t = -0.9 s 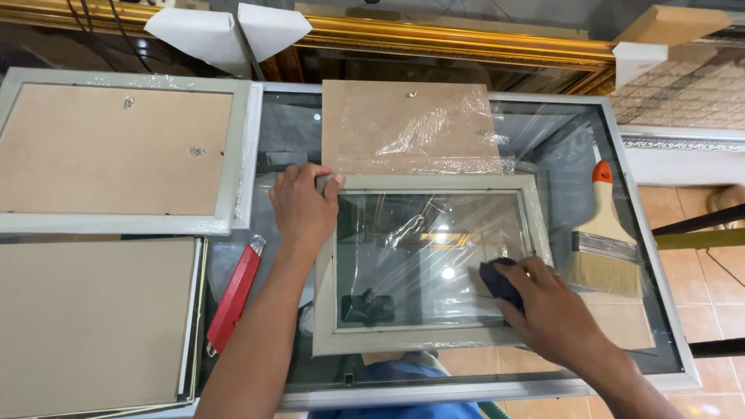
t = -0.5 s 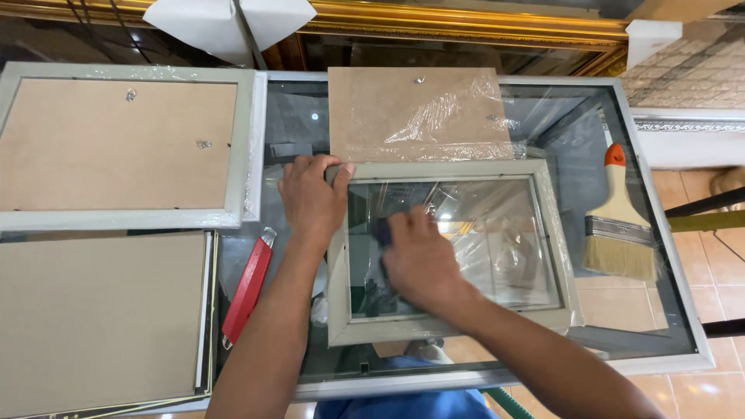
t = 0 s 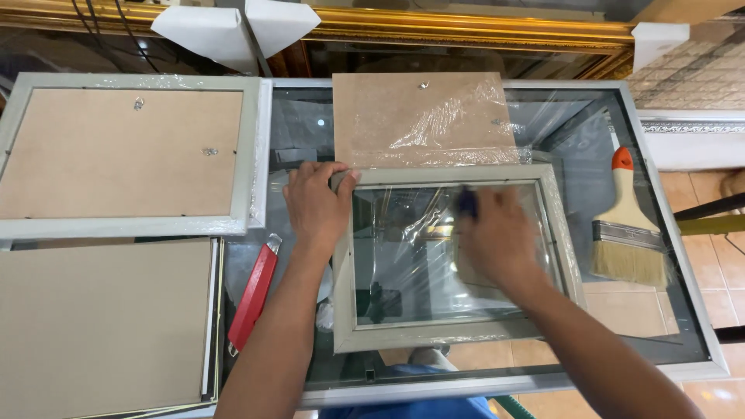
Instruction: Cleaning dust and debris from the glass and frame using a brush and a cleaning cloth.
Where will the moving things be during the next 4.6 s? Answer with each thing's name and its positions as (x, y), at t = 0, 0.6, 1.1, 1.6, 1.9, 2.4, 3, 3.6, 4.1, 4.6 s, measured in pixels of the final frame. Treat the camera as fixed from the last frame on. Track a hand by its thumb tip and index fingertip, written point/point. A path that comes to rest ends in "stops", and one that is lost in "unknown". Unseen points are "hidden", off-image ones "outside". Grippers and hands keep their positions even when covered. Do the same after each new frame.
dark navy cleaning cloth: (468, 205) (478, 212) (367, 271) (448, 215) (443, 239) (432, 229) (397, 208) (394, 200) (392, 195) (402, 229)
left hand: (356, 174)/(347, 172) (353, 177)/(343, 175) (342, 172)/(341, 174) (427, 218)/(428, 185) (431, 220)/(443, 193) (417, 216)/(436, 195) (386, 185)/(389, 188) (494, 199)/(483, 192) (386, 206)/(375, 187) (521, 193)/(519, 187)
right hand: (468, 222)/(480, 205) (479, 226)/(490, 207) (381, 292)/(365, 266) (455, 207)/(453, 186) (453, 237)/(448, 220) (446, 241)/(438, 216) (505, 207)/(506, 178) (545, 177)/(548, 160) stops

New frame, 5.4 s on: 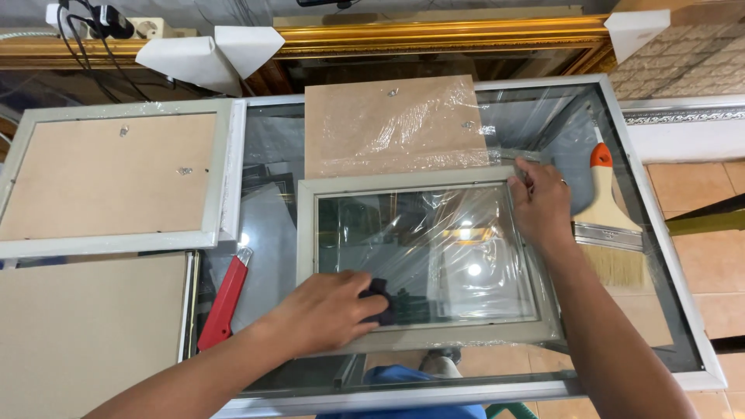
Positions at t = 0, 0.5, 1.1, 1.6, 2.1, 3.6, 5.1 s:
dark navy cleaning cloth: (377, 300) (524, 241) (513, 298) (398, 214) (380, 258) (341, 222) (304, 251)
left hand: (372, 322)/(375, 306) (515, 240)/(506, 233) (504, 314)/(501, 296) (391, 222)/(377, 209) (382, 275)/(369, 261) (310, 189)/(305, 186) (321, 192)/(301, 191)
right hand: (514, 182)/(519, 163) (511, 180)/(511, 164) (508, 180)/(514, 163) (508, 183)/(515, 165) (510, 184)/(516, 166) (352, 242)/(351, 221) (314, 267)/(316, 243)

